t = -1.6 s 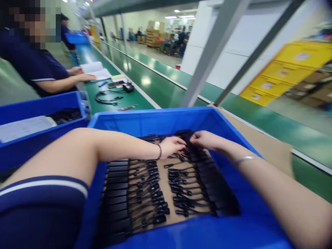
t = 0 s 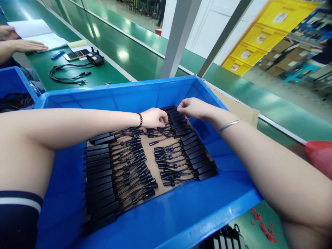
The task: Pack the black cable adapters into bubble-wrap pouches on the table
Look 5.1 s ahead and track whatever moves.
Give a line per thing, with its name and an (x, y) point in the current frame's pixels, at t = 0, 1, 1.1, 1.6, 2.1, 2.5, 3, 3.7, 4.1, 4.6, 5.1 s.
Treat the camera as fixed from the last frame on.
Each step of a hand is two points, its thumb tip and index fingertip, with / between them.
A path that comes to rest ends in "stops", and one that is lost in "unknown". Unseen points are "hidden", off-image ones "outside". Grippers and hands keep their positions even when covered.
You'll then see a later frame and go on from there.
bunch of black cable adapters: (177, 143) (175, 144) (174, 143) (175, 142) (176, 145) (178, 145) (179, 147) (177, 138) (180, 133) (179, 134) (177, 133)
left hand: (165, 127)/(167, 125) (165, 154)/(164, 148) (162, 150)/(163, 148) (164, 144)/(165, 142) (167, 154)/(170, 145) (167, 156)/(170, 147) (168, 159)/(172, 149) (169, 145)/(174, 135) (176, 137)/(177, 128) (175, 135)/(174, 129) (174, 129)/(173, 128)
right hand: (180, 112)/(179, 113) (181, 114)/(180, 114) (181, 114)/(180, 114) (182, 114)/(180, 115) (182, 114)/(180, 115) (181, 115)/(180, 115) (178, 117)/(178, 116) (180, 113)/(180, 113) (179, 119)/(178, 120) (176, 128)/(176, 126) (175, 126)/(175, 126)

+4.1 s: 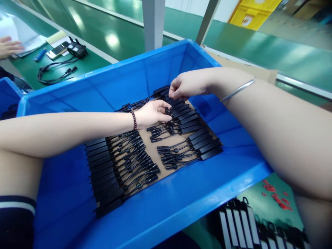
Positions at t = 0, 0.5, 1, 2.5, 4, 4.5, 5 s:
left hand: (171, 120)/(172, 110) (171, 118)/(170, 111) (169, 111)/(168, 111) (169, 115)/(168, 113) (170, 116)/(168, 112) (170, 119)/(167, 114) (168, 116)/(166, 113)
right hand: (173, 99)/(173, 100) (171, 109)/(171, 108) (169, 108)/(170, 108) (173, 112)/(172, 114) (172, 105)/(171, 108) (174, 108)/(169, 110) (173, 112)/(169, 112)

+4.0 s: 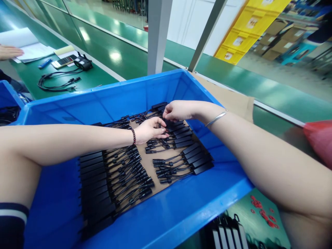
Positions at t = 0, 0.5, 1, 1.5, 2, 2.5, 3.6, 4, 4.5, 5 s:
left hand: (167, 130)/(165, 126) (166, 133)/(164, 128) (164, 130)/(163, 127) (165, 130)/(165, 129) (166, 131)/(166, 128) (159, 132)/(163, 125) (163, 128)/(163, 127) (163, 128)/(162, 125) (162, 127)/(161, 123) (165, 128)/(164, 125)
right hand: (168, 120)/(167, 122) (170, 123)/(166, 125) (170, 127)/(166, 126) (170, 128)/(168, 128) (172, 128)/(171, 129) (173, 120)/(171, 121) (167, 125)/(166, 127) (168, 127)/(167, 128) (169, 119)/(169, 120) (165, 115)/(163, 118)

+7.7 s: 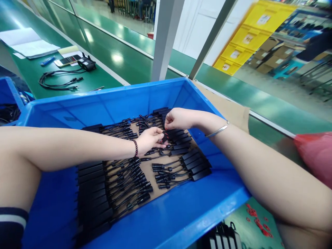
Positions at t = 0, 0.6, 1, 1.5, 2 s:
right hand: (168, 128)/(168, 130) (165, 132)/(165, 131) (168, 133)/(167, 133) (170, 124)/(170, 124) (167, 119)/(172, 122)

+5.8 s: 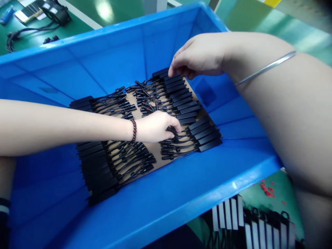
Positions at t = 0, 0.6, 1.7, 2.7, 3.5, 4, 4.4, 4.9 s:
bunch of black cable adapters: (179, 133) (188, 118) (192, 117) (192, 121) (191, 120) (194, 123) (195, 117) (195, 118)
left hand: (173, 135)/(180, 133) (192, 123)/(190, 120) (195, 117)/(194, 113) (195, 115)/(192, 116) (195, 115)/(192, 115) (198, 120)/(195, 119) (199, 114)/(197, 112) (196, 113)/(192, 114)
right hand: (171, 70)/(171, 74) (190, 101)/(195, 104) (199, 104)/(201, 103) (195, 114)/(197, 114) (195, 113)/(196, 114) (203, 119)/(203, 121) (205, 109)/(206, 111) (198, 112)/(200, 114)

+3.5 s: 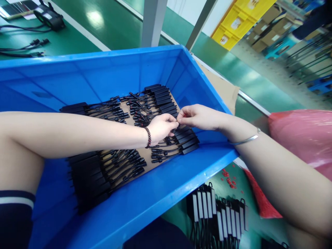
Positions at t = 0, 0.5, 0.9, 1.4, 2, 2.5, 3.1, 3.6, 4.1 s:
left hand: (179, 125)/(177, 124) (182, 129)/(180, 128) (182, 124)/(181, 122) (180, 123)/(178, 123) (180, 125)/(180, 125) (179, 124)/(179, 120) (177, 134)/(177, 125) (175, 129)/(174, 126) (177, 127)/(175, 127)
right hand: (180, 123)/(181, 124) (185, 128)/(185, 129) (187, 120)/(187, 122) (182, 122)/(183, 124) (185, 125)/(186, 127) (184, 111)/(180, 114) (180, 120)/(182, 122) (181, 124)/(178, 125) (179, 126)/(178, 127)

